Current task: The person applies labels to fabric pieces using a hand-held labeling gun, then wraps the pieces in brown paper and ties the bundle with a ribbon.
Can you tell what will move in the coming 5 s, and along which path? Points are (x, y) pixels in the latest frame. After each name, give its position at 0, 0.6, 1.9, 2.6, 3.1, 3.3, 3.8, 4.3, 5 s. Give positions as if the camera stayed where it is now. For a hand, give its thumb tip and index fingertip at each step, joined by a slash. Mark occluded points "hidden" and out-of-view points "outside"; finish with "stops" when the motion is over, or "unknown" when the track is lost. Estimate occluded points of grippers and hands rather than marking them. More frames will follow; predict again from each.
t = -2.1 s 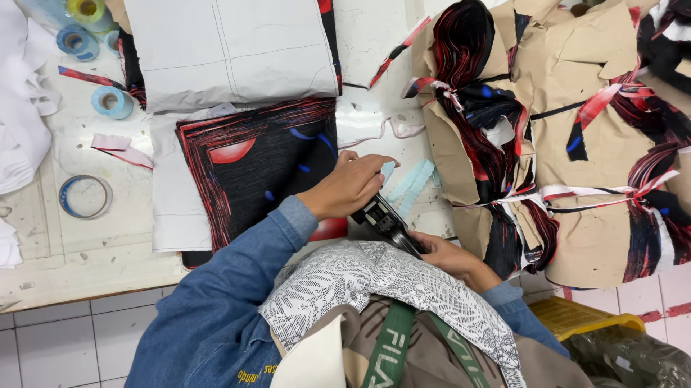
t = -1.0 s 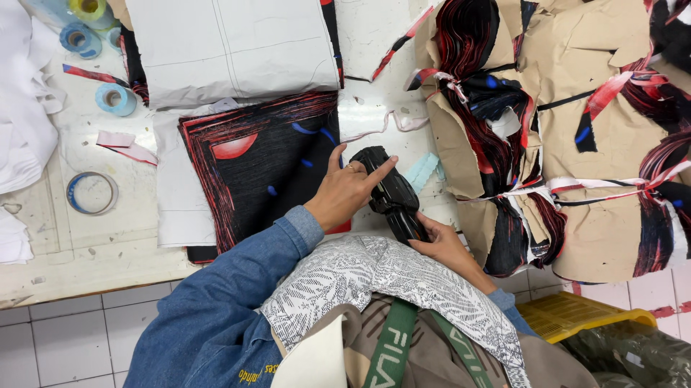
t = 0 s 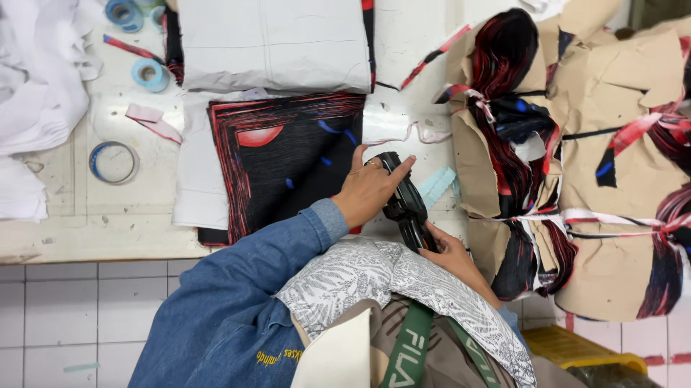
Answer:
black labeling gun: (404, 200) (403, 202) (411, 188) (413, 184) (409, 177) (407, 177) (408, 183) (411, 190) (413, 189)
left hand: (384, 190)/(410, 163) (383, 187)/(408, 161) (401, 205)/(413, 150) (392, 192)/(404, 139) (420, 201)/(447, 172) (421, 217)/(441, 183) (406, 140)/(420, 104) (411, 168)/(441, 145) (414, 161)/(434, 149)
right hand: (422, 258)/(430, 226) (422, 255)/(428, 226) (411, 237)/(407, 228) (410, 235)/(403, 224) (410, 234)/(402, 224) (406, 238)/(400, 225) (409, 238)/(402, 225) stops

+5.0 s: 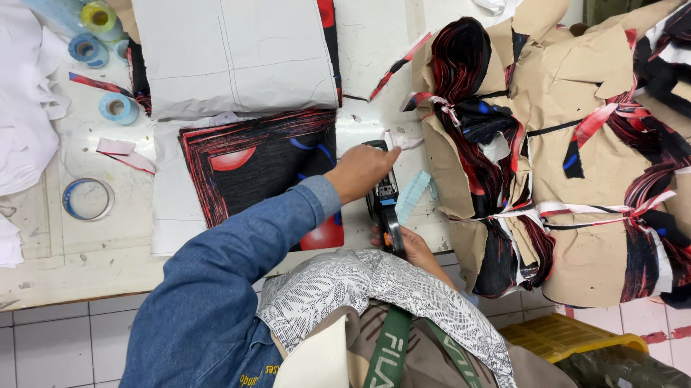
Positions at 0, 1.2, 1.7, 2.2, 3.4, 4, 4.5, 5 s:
black labeling gun: (383, 196) (378, 194) (382, 192) (386, 191) (398, 216) (434, 220) (453, 226) (418, 221)
stack of black and red fabric pieces: (259, 175) (269, 187) (262, 185) (280, 194) (263, 178) stops
left hand: (381, 169)/(398, 155) (234, 167)/(169, 156) (232, 165)/(209, 143) (250, 199)/(258, 193) (344, 148)/(379, 148) (325, 137)/(363, 135) (336, 139)/(380, 132) (333, 139)/(384, 131)

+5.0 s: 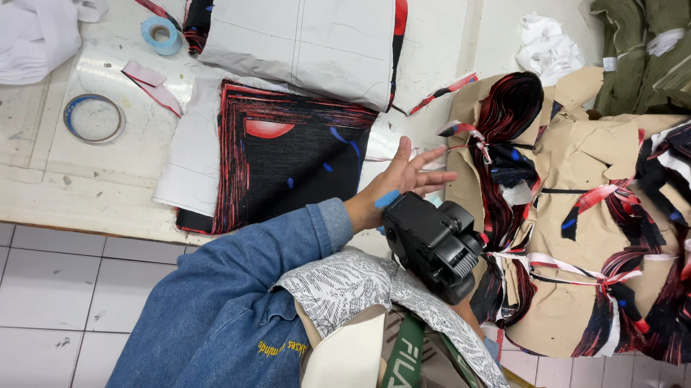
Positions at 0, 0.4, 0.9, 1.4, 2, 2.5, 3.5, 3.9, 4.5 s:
black labeling gun: (432, 245) (426, 247) (406, 265) (406, 271) (402, 271) (392, 272) (417, 218) stops
left hand: (402, 146)/(439, 153) (408, 159)/(447, 181) (392, 272)/(422, 221) (384, 282)/(442, 222) (385, 282)/(429, 235) (385, 261)/(414, 218) (337, 251)/(345, 225) (329, 233)/(332, 211) (274, 148)/(234, 117)
right hand: (423, 272)/(426, 251) (434, 282)/(438, 262) (425, 291)/(422, 266) (424, 301)/(419, 275) (424, 300)/(419, 274) (419, 298)/(415, 273) (413, 258)/(424, 251) (415, 261)/(418, 257) (408, 263)/(411, 260)

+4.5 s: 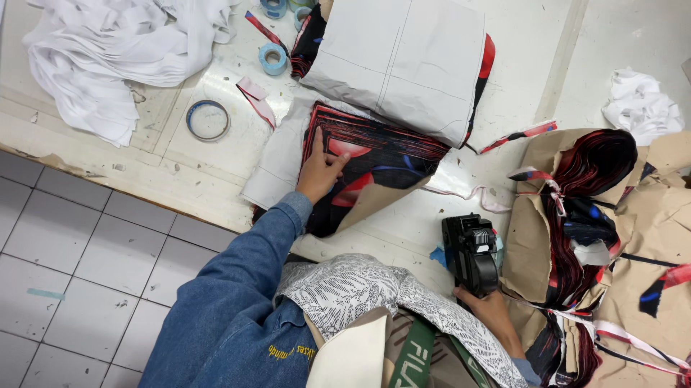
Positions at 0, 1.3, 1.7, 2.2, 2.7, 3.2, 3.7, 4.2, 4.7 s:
black labeling gun: (471, 253) (474, 244) (469, 216) (448, 220) (419, 214) (411, 214) (432, 207) (410, 209) (409, 213)
stack of black and red fabric pieces: (362, 164) (367, 162) (367, 163) (363, 159) (364, 159) (363, 161) (368, 179) stops
brown paper sheet: (376, 200) (376, 203) (373, 204) (369, 228) (369, 228) (369, 228) hidden hidden hidden
left hand: (349, 165)/(318, 133) (333, 165)/(323, 127) (354, 180)/(373, 148) (346, 168)/(333, 128) (341, 158)/(355, 134) (353, 185)/(353, 162) (367, 202)/(359, 176) (360, 198)/(355, 175) (345, 194)/(346, 171)
right hand: (457, 297)/(460, 294) (463, 288)/(465, 290) (453, 259)/(454, 247) (437, 264)/(438, 255) (420, 260)/(427, 265) (415, 259)/(422, 258) (424, 252)/(431, 248) (416, 254)/(424, 252) (413, 254)/(421, 256)

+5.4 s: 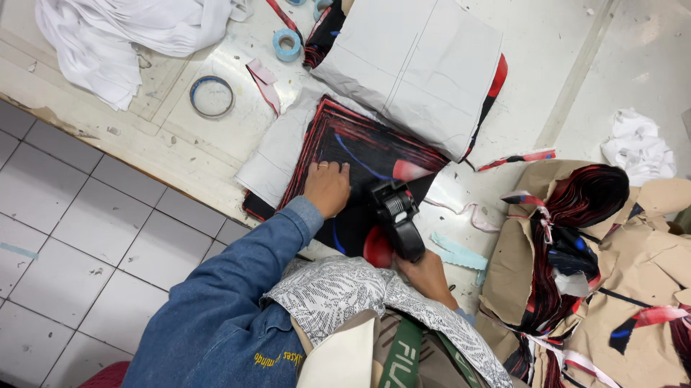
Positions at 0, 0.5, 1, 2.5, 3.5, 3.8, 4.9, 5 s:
black labeling gun: (396, 218) (428, 216) (433, 218) (436, 213) (407, 221) (399, 218) (422, 208) (397, 218)
left hand: (357, 195)/(353, 171) (353, 194)/(352, 171) (375, 205)/(371, 188) (373, 201)/(372, 186) (347, 188)/(348, 168) (349, 184)/(346, 163) (368, 195)/(370, 184) (353, 187)/(351, 163)
right hand: (397, 259)/(406, 268) (401, 257)/(407, 264) (406, 251)/(415, 248) (408, 248)/(412, 258) (395, 256)/(401, 254) (390, 259)/(396, 258) (399, 243)/(405, 256) (392, 251)/(399, 264)

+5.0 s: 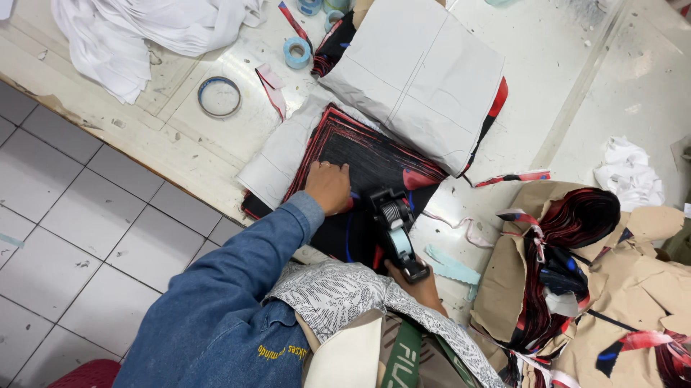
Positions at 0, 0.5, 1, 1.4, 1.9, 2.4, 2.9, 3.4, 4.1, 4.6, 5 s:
black labeling gun: (395, 228) (412, 229) (434, 223) (425, 223) (400, 230) (433, 221) (431, 221) (397, 226) (419, 221) (395, 227) (396, 228)
left hand: (354, 195)/(352, 172) (342, 193)/(346, 172) (372, 200)/(374, 195) (366, 196)/(370, 188) (348, 191)/(347, 168) (351, 194)/(356, 178) (372, 203)/(372, 196) (354, 189)/(354, 171) (367, 195)/(365, 183) (357, 187)/(353, 168) (356, 188)/(357, 172)
right hand: (389, 261)/(395, 274) (386, 264)/(396, 273) (401, 255)/(405, 264) (400, 255)/(402, 267) (387, 265)/(397, 274) (402, 255)/(410, 258) (400, 248)/(406, 256) (389, 263)/(393, 255) (396, 257)/(399, 255) (387, 262)/(398, 260) (393, 258)/(404, 265)

